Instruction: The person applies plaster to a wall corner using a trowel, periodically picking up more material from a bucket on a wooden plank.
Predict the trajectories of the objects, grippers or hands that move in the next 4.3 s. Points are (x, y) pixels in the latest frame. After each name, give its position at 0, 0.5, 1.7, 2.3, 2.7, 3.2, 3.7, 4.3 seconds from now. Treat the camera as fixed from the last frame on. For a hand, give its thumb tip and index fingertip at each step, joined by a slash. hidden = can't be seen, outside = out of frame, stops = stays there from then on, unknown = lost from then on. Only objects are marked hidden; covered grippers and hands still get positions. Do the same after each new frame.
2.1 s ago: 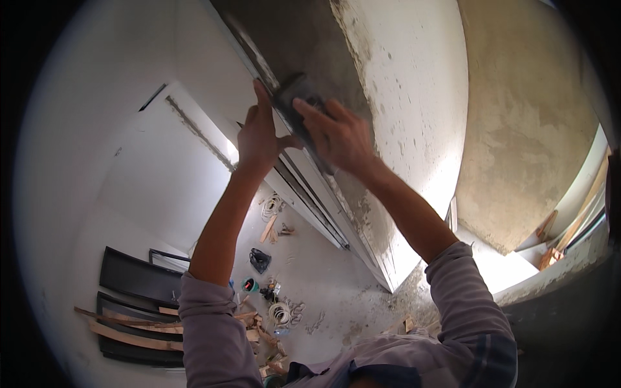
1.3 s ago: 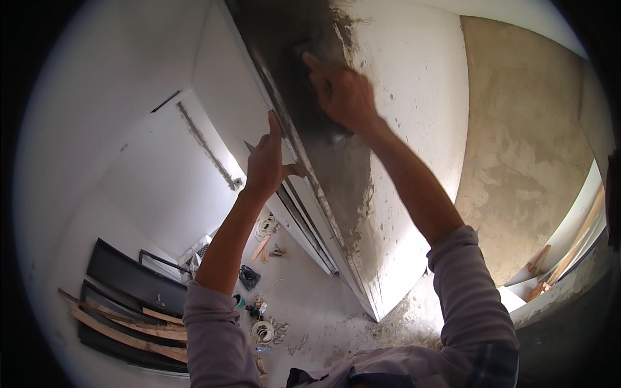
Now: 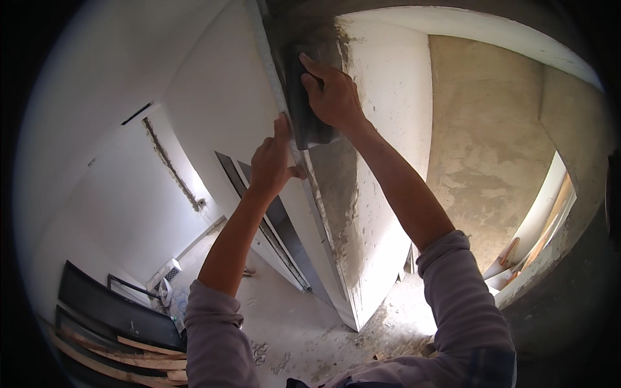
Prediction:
black plastering float: (310, 95) (338, 65) (328, 73) (391, 288) (355, 327) (309, 379) outside outside
left hand: (303, 173)/(280, 116) (308, 174)/(285, 115) (300, 182)/(269, 122) (312, 260)/(285, 216) outside outside outside outside
right hand: (305, 72)/(308, 56) (337, 46)/(337, 42) (326, 63)/(325, 47) (394, 273)/(383, 272) (359, 316)/(352, 323) (305, 373)/(302, 374) outside outside

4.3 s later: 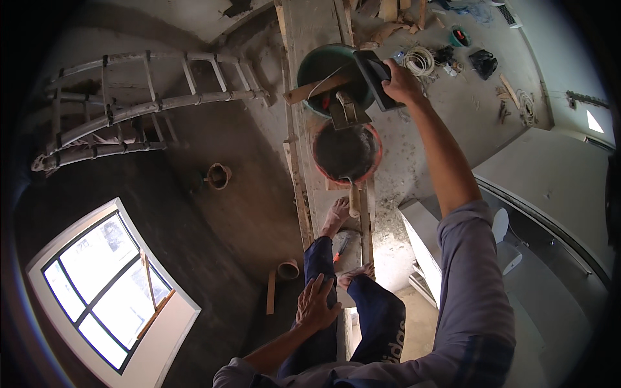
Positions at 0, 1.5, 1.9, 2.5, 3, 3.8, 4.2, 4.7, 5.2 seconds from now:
black plastering float: (376, 81) (503, 346) hidden hidden hidden hidden hidden hidden hidden
left hand: (338, 306)/(329, 279) (396, 262)/(408, 236) unknown
right hand: (385, 77)/(385, 59) (501, 362)/(508, 341) unknown

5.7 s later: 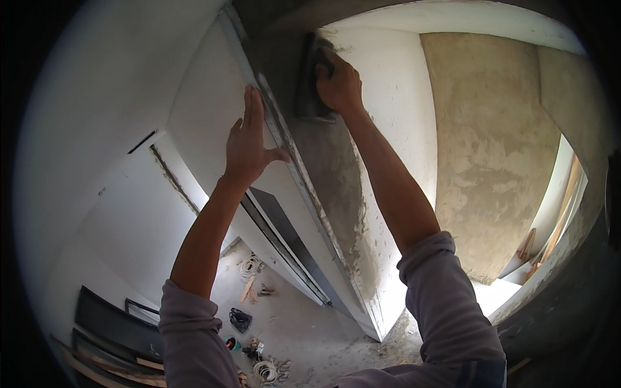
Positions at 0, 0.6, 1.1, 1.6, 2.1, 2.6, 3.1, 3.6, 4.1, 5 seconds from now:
black plastering float: (319, 78) (314, 80) (288, 91) (287, 99) (300, 114) (316, 85) (286, 105) (297, 130) (320, 92) (317, 106)
left hand: (291, 163)/(249, 93) (289, 158)/(249, 93) (290, 157)/(252, 93) (287, 159)/(251, 93) (285, 157)/(248, 93) (286, 157)/(249, 91) (291, 160)/(246, 92) (280, 164)/(238, 97) stops
right hand: (314, 74)/(319, 54) (311, 75)/(317, 57) (291, 78)/(297, 57) (291, 86)/(295, 62) (304, 102)/(302, 76) (313, 80)/(316, 59) (287, 94)/(289, 68) (300, 124)/(297, 100) (315, 92)/(314, 72) (309, 101)/(308, 77)

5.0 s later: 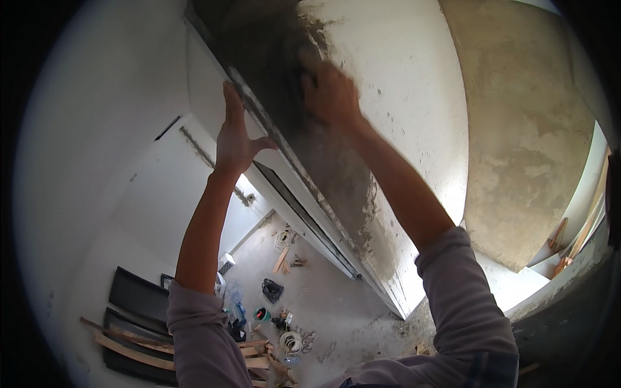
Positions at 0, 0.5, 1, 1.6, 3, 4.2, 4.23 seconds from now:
black plastering float: (310, 85) (329, 69) (319, 109) (317, 56) (293, 167) (349, 357) (347, 363)
left hand: (277, 145)/(228, 88) (277, 139)/(233, 84) (268, 142)/(226, 87) (285, 140)/(237, 82) (272, 142)/(229, 88) outside outside
right hand: (301, 81)/(297, 56) (326, 70)/(325, 49) (322, 102)/(317, 80) (309, 52)/(310, 33) (307, 167)/(294, 147) (347, 354)/(347, 350) (344, 360)/(343, 356)

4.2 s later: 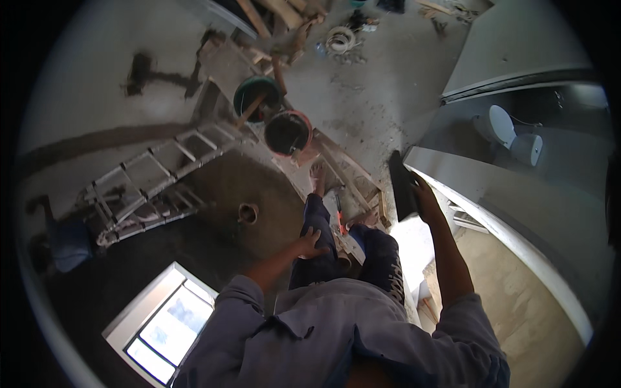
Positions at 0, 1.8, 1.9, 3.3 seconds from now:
black plastering float: (402, 186) (292, 143) (292, 144) (543, 278)
left hand: (328, 250)/(317, 226) (324, 220)/(318, 213) (324, 219)/(318, 213) (500, 140)/(523, 124)
right hand: (409, 185)/(408, 173) (287, 134)/(288, 139) (287, 135)/(288, 139) (545, 291)/(557, 258)

